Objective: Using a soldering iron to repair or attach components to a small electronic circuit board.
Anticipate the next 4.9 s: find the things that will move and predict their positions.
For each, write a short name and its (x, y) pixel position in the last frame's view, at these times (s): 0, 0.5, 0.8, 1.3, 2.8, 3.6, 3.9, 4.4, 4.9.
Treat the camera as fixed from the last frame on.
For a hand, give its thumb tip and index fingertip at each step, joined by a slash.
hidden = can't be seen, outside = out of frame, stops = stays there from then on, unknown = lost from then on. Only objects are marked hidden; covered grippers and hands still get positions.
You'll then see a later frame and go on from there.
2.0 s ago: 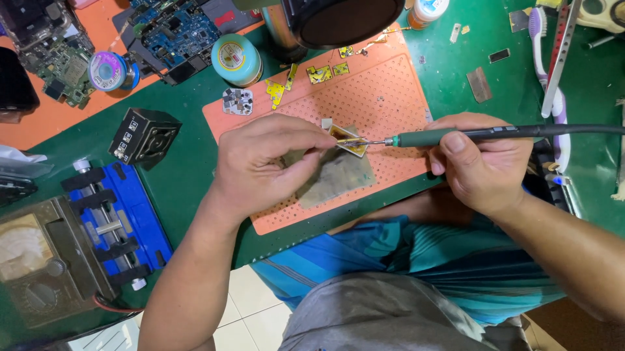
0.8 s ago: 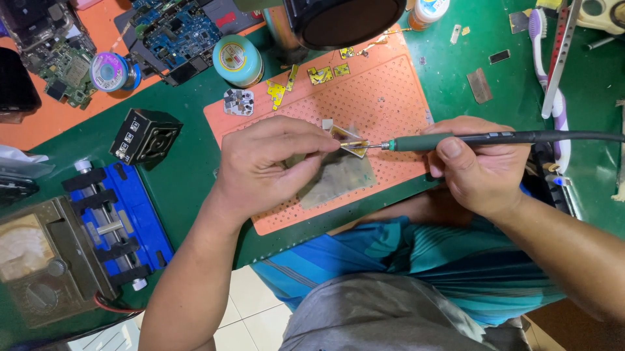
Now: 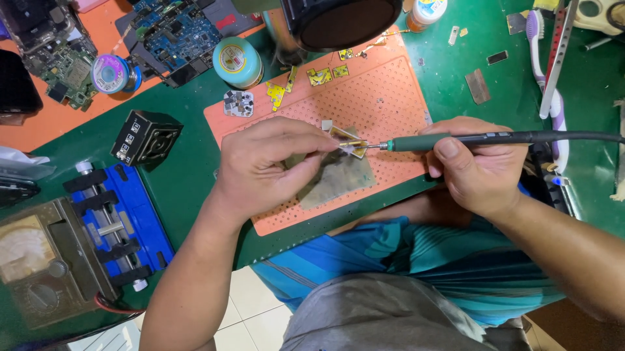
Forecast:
green-handled soldering iron: (445, 141) (449, 138) (449, 137) (420, 165) (451, 140) (453, 143) (473, 146) (400, 141) (379, 188)
small black circuit board: (335, 145) (334, 144) (333, 144) (314, 115) (329, 137) (331, 145) (318, 131) (289, 99) (273, 103)
small white box of amber rosin flux: (349, 142) (349, 142) (349, 142) (349, 142) (349, 142) (349, 142) (349, 142) (349, 142) (337, 163)
left hand: (320, 147)/(333, 145) (318, 145)/(331, 145) (320, 146)/(332, 144) (313, 125)/(305, 113) (324, 143)/(320, 127) (328, 152)/(324, 134) (312, 140)/(304, 121) (286, 111)/(271, 91) (269, 113)/(252, 95)
right hand: (443, 141)/(426, 135) (447, 138)/(433, 131) (449, 136)/(435, 129) (402, 172)/(402, 156) (454, 141)/(434, 127) (444, 158)/(445, 134) (481, 157)/(468, 129) (365, 173)/(379, 164) (369, 210)/(364, 207)

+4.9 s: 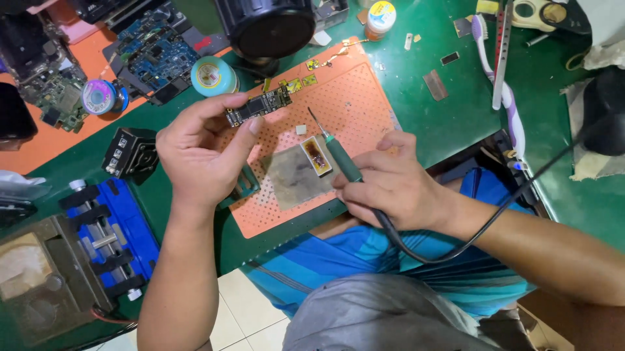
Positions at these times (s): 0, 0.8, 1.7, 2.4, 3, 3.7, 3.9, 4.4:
green-handled soldering iron: (355, 178) (374, 144) (417, 149) (447, 143) (424, 148) stops
small black circuit board: (259, 106) (289, 124) (315, 137) (318, 139) (311, 139) (313, 146) stops
small white box of amber rosin flux: (316, 156) (346, 159) (357, 135) stops
left hand: (255, 115)/(239, 99) (283, 133)/(276, 117) (309, 145)/(308, 130) (312, 146)/(310, 130) (308, 148)/(289, 115) (312, 149)/(309, 135) stops
right hand: (347, 199)/(343, 197) (351, 165)/(362, 163) (417, 153)/(404, 140) (451, 148)/(434, 130) (425, 159)/(419, 141) (423, 159)/(414, 142) stops

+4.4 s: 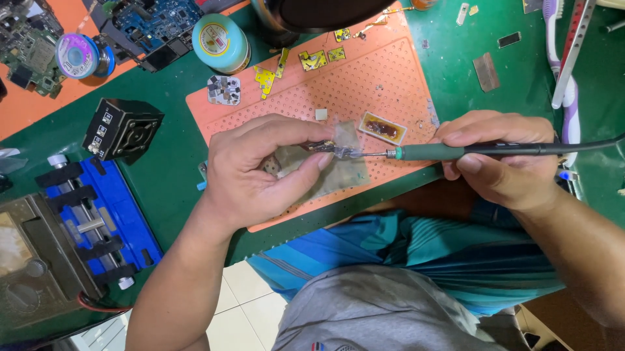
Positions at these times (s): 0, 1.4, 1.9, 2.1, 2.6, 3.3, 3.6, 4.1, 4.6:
green-handled soldering iron: (461, 152) (460, 152) (459, 152) (458, 152) (465, 149) (482, 143) (456, 162) stops
small black circuit board: (330, 148) (330, 148) (332, 148) (332, 148) (317, 127) (323, 131) (331, 141) (337, 151) (337, 152)
left hand: (327, 151)/(325, 137) (331, 156)/(330, 138) (329, 156)/(331, 135) (330, 155)/(330, 137) (310, 132)/(306, 108) (315, 139)/(301, 111) (325, 144)/(321, 118) (331, 156)/(333, 137) (328, 157)/(333, 137)
right hand: (461, 162)/(451, 142) (462, 162)/(451, 142) (460, 164)/(449, 142) (462, 163)/(448, 142) (462, 155)/(460, 130) (480, 149)/(472, 128) (459, 171)/(446, 152) stops

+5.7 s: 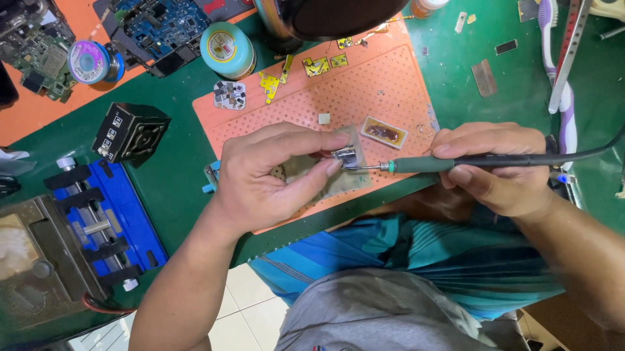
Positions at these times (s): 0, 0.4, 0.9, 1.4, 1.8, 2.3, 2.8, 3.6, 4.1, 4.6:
green-handled soldering iron: (450, 163) (477, 158) (460, 148) (483, 154) (457, 161) (454, 162) (453, 163) (452, 164) (492, 147) (454, 153)
small black circuit board: (344, 156) (337, 148) (334, 145) (339, 148) (344, 156) (343, 156) (346, 157) (349, 160) (331, 142) (328, 143)
left hand: (337, 160)/(340, 142) (328, 152)/(329, 130) (325, 147)/(323, 126) (333, 153)/(331, 132) (336, 161)/(339, 144) (336, 160)/(339, 142) (338, 162)/(341, 144) (342, 165)/(345, 147) (327, 149)/(326, 113) (324, 144)/(323, 126)
right hand: (455, 172)/(441, 152) (481, 167)/(466, 143) (456, 151)/(452, 133) (487, 160)/(473, 140) (460, 166)/(447, 147) (456, 167)/(445, 150) (458, 168)/(443, 151) (454, 169)/(440, 152) (492, 153)/(482, 128) (451, 165)/(444, 152)

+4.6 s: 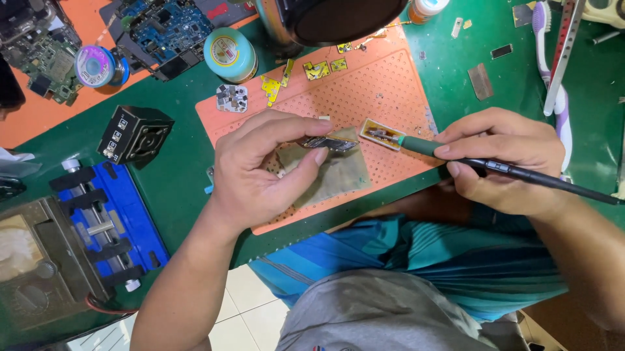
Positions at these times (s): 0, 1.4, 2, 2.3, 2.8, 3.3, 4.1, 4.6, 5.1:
green-handled soldering iron: (451, 154) (461, 158) (457, 161) (461, 159) (467, 156) (496, 147) (485, 204) (536, 170) (431, 153)
small black circuit board: (328, 144) (341, 153) (342, 155) (342, 154) (340, 152) (329, 135) (324, 144) (329, 147) (314, 148)
left hand: (324, 146)/(324, 128) (332, 157)/(337, 147) (335, 158)/(337, 147) (334, 157)/(336, 146) (334, 156)/(335, 142) (319, 138)/(317, 118) (311, 147)/(310, 123) (316, 149)/(315, 125) (302, 150)/(294, 125)
right hand: (449, 166)/(442, 154) (463, 167)/(451, 147) (460, 168)/(448, 148) (463, 165)/(449, 147) (472, 166)/(457, 145) (504, 154)/(484, 132) (466, 201)/(466, 192) (546, 179)/(527, 146) (395, 158)/(406, 154)

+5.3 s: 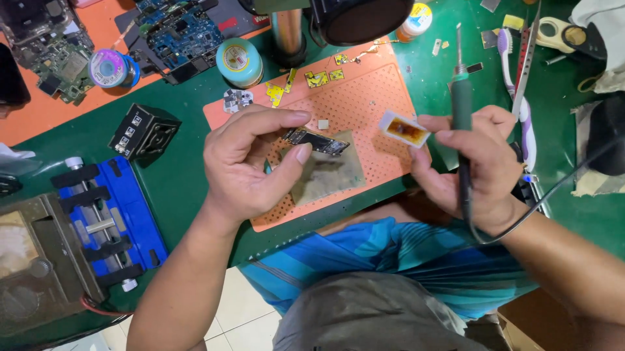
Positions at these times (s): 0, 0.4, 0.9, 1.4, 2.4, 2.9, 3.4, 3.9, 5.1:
green-handled soldering iron: (462, 129) (415, 147) (437, 177) (432, 170) (443, 163) (441, 162) (443, 160) (442, 160) (437, 164)
small black circuit board: (316, 142) (323, 140) (335, 140) (340, 140) (347, 148) (349, 148) stops
small white box of amber rosin flux: (404, 130) (378, 143) (381, 139) stops
left hand: (306, 143)/(299, 120) (315, 142)/(311, 114) (329, 142)/(332, 119) (332, 142)/(335, 119) (342, 149)/(344, 130) (342, 151)/(343, 132) (342, 152)/(347, 135) stops
right hand: (405, 151)/(421, 148) (375, 162)/(395, 145) (434, 187)/(430, 167) (421, 173)/(419, 161) (441, 170)/(428, 157) (438, 169)/(426, 156) (439, 169)/(427, 153) (439, 169)/(426, 154) (430, 171)/(421, 156)

